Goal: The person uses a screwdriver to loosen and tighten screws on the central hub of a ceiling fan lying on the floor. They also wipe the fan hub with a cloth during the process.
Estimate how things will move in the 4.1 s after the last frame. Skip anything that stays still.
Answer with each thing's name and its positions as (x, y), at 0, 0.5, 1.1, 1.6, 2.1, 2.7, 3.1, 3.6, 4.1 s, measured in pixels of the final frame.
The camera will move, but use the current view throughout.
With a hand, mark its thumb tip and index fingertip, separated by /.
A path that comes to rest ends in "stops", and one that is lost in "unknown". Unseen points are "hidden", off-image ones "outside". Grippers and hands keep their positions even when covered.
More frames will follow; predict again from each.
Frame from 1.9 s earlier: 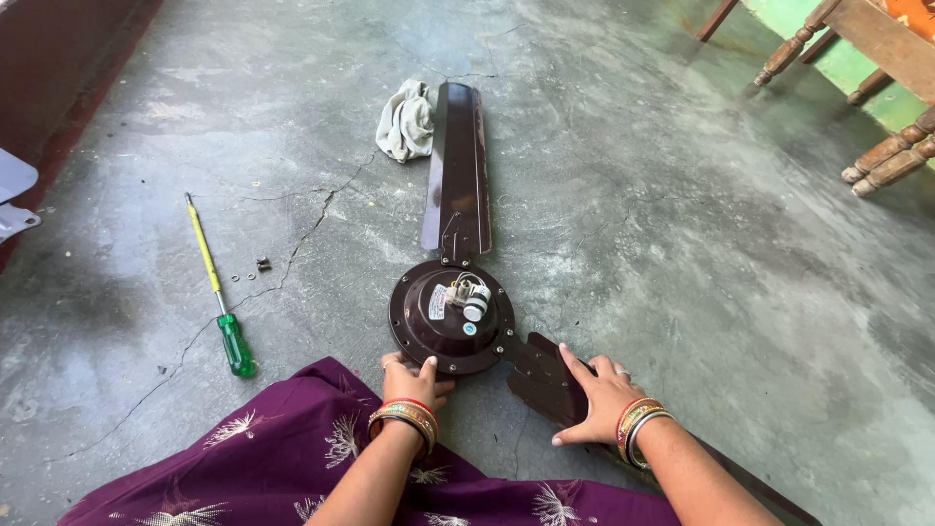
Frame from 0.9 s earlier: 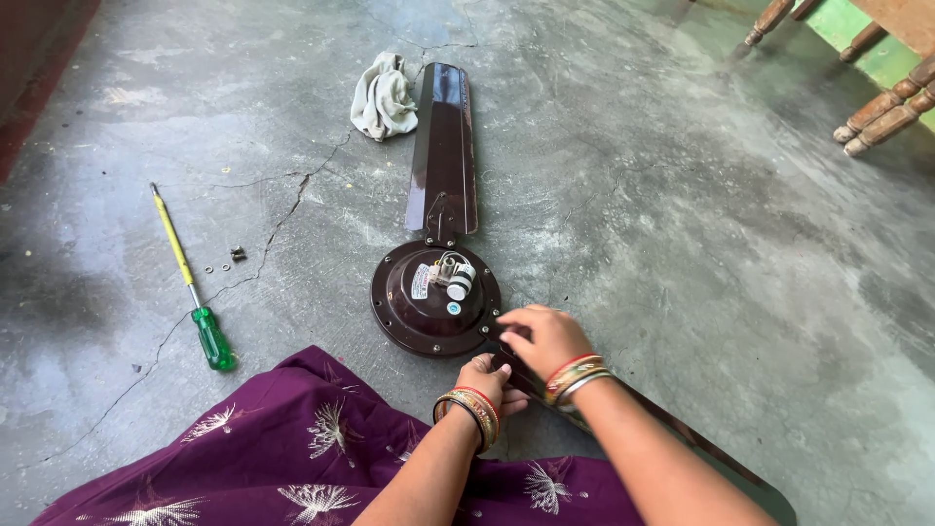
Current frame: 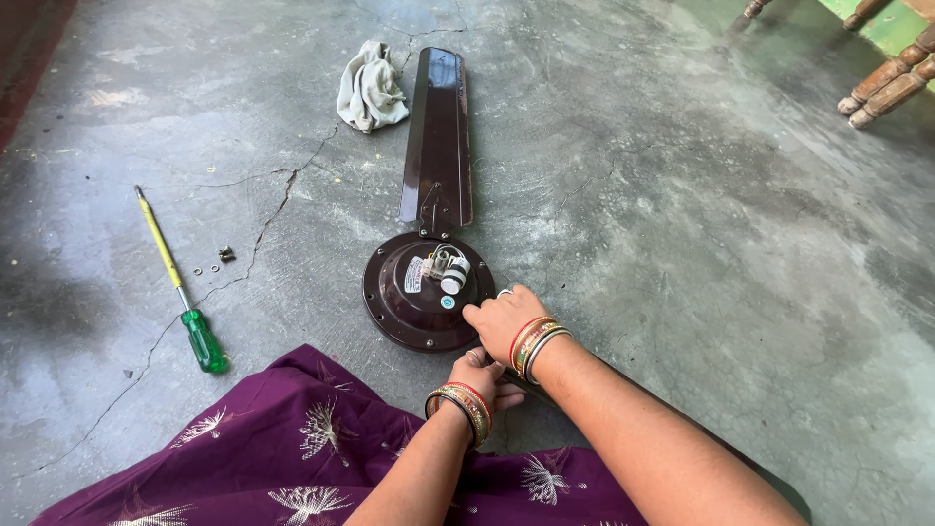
dark brown ceiling fan: (430, 291) (428, 291) (428, 288) (428, 289) (431, 287) (433, 285) (411, 273) stops
left hand: (497, 361)/(505, 350) (496, 361)/(507, 353) (497, 359)/(503, 358) (499, 357)/(488, 352) (406, 329)/(384, 341) (398, 333)/(354, 309) (390, 371)/(373, 346) (446, 457)/(407, 450) (356, 408)/(334, 380)
right hand: (487, 334)/(482, 324) (472, 321)/(487, 330) (499, 321)/(498, 314) (493, 332)/(492, 318) (500, 325)/(503, 308) (481, 344)/(511, 292) (507, 319)/(527, 277) (484, 328)/(505, 270) (431, 377)/(426, 347)

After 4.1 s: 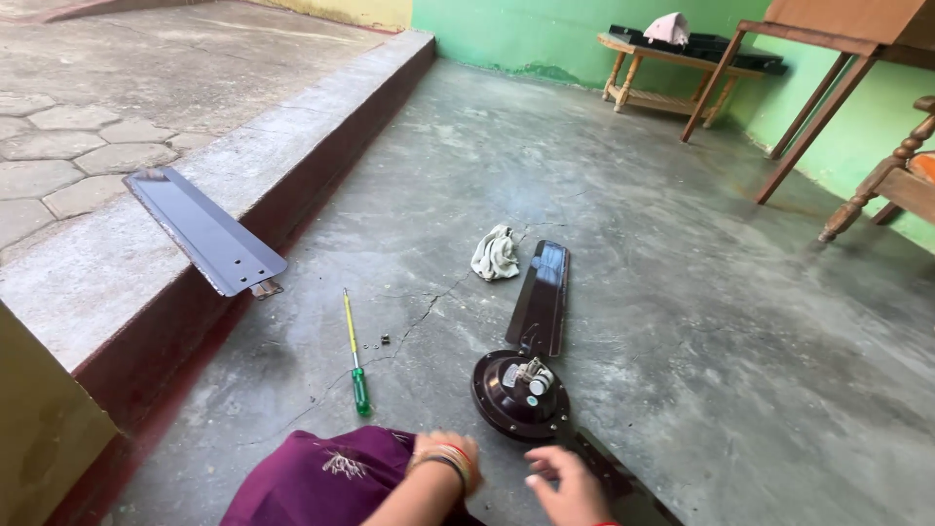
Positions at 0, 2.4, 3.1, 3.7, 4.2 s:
green-handled screwdriver with yellow shaft: (355, 358) (362, 352) (584, 403) (669, 441) (683, 422)
left hand: (480, 474)/(465, 454) (372, 364)/(366, 382) (568, 451)/(567, 415) (503, 436)/(499, 388) (509, 474)/(526, 421)

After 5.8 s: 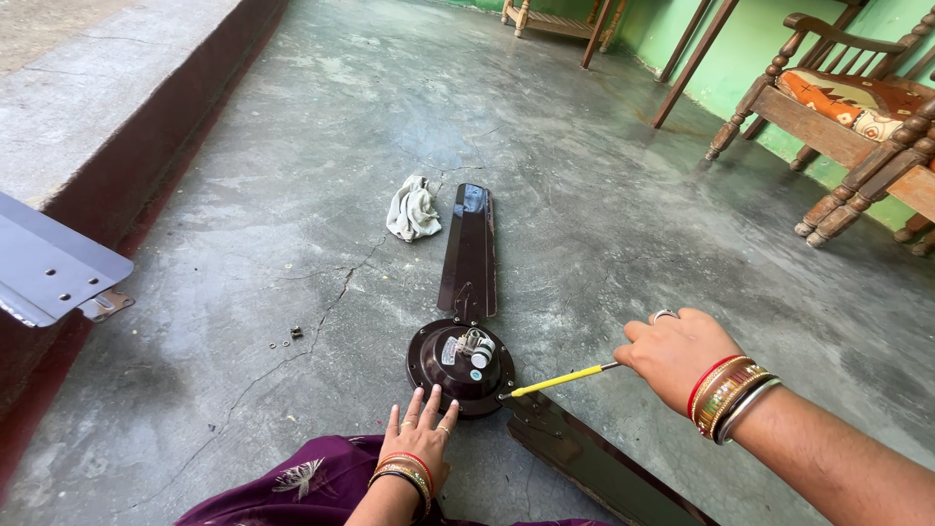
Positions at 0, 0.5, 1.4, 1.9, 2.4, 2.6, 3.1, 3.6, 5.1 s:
green-handled screwdriver with yellow shaft: (600, 368) (587, 355) (567, 346) (563, 343) (559, 345) (561, 347) (557, 350) (558, 346) (565, 348)
right hand: (651, 359)/(633, 363) (626, 346)/(622, 353) (605, 321)/(606, 327) (601, 319)/(593, 319) (598, 321)/(599, 325) (600, 325)/(590, 324) (596, 322)/(586, 327) (589, 333)/(586, 324) (601, 323)/(602, 325)

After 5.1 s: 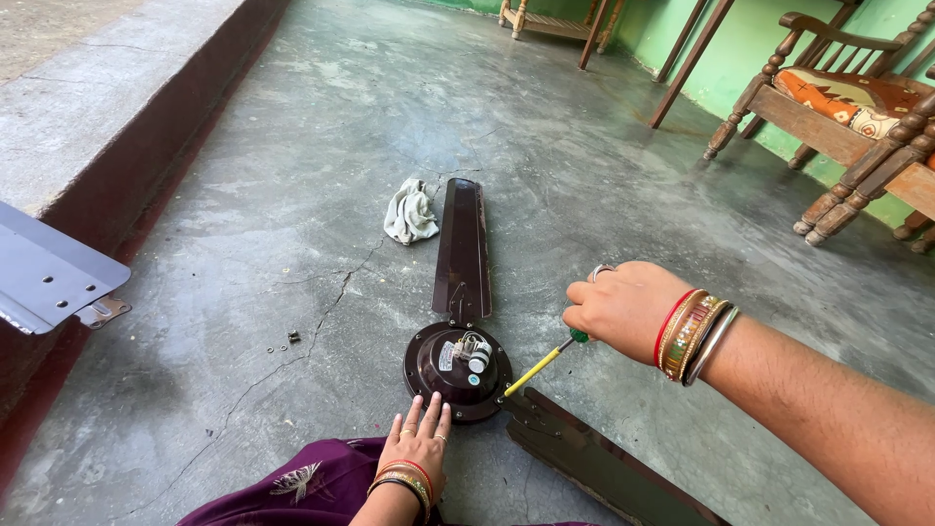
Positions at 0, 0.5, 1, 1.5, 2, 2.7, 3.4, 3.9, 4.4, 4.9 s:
green-handled screwdriver with yellow shaft: (558, 351) (547, 354) (541, 353) (547, 351) (560, 357) (564, 358) (562, 364) (565, 360) (562, 354) (580, 360)
right hand: (594, 325)/(595, 327) (571, 333)/(564, 334) (565, 330)/(556, 328) (575, 345)/(573, 326) (592, 345)/(581, 323) (601, 334)/(601, 335) (597, 345)/(601, 343) (601, 346)/(604, 342) (587, 356)/(602, 334) (609, 364)/(619, 341)

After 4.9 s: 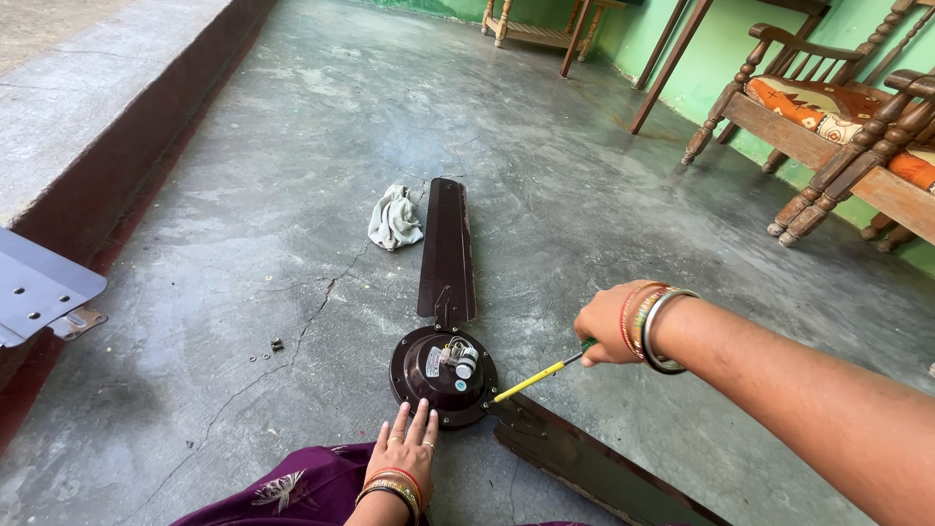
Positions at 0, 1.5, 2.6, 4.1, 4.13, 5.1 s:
green-handled screwdriver with yellow shaft: (562, 364) (546, 357) (542, 355) (540, 353) (540, 353) (549, 356)
right hand: (590, 367)/(600, 344) (581, 332)/(587, 333) (572, 331)/(579, 330) (573, 329)/(575, 329) (574, 330)/(576, 330) (569, 356)/(595, 339)

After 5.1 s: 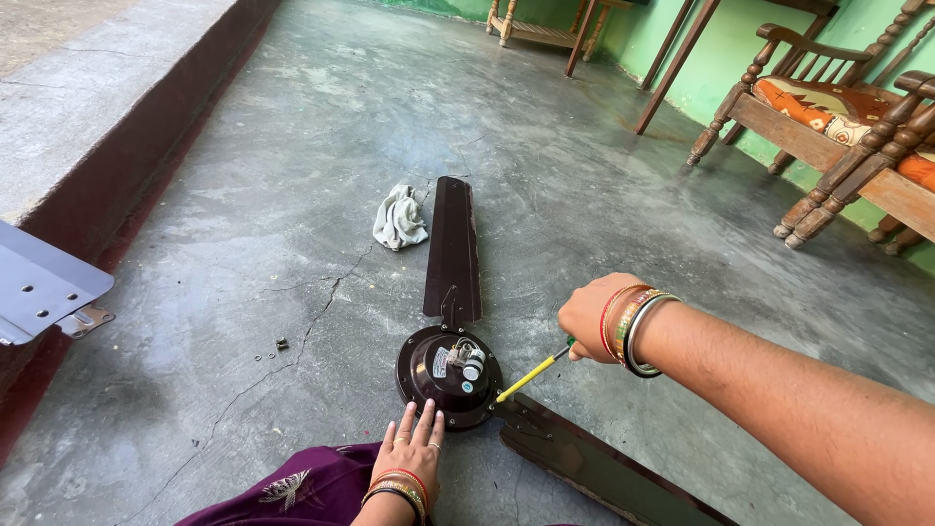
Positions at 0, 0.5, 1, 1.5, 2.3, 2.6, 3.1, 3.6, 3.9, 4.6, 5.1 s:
green-handled screwdriver with yellow shaft: (554, 358) (550, 360) (558, 361) (553, 358) (544, 356) (550, 358) (553, 357) (560, 364) (579, 375) (563, 358) (554, 357)
right hand: (574, 359)/(601, 341) (585, 362)/(571, 339) (591, 341)/(588, 341) (589, 333)/(589, 336) (573, 333)/(578, 336) (583, 336)/(582, 338) (580, 361)/(585, 340) (579, 365)/(601, 347) (623, 392)/(603, 346) (601, 352)/(599, 339) (590, 344)/(587, 338)

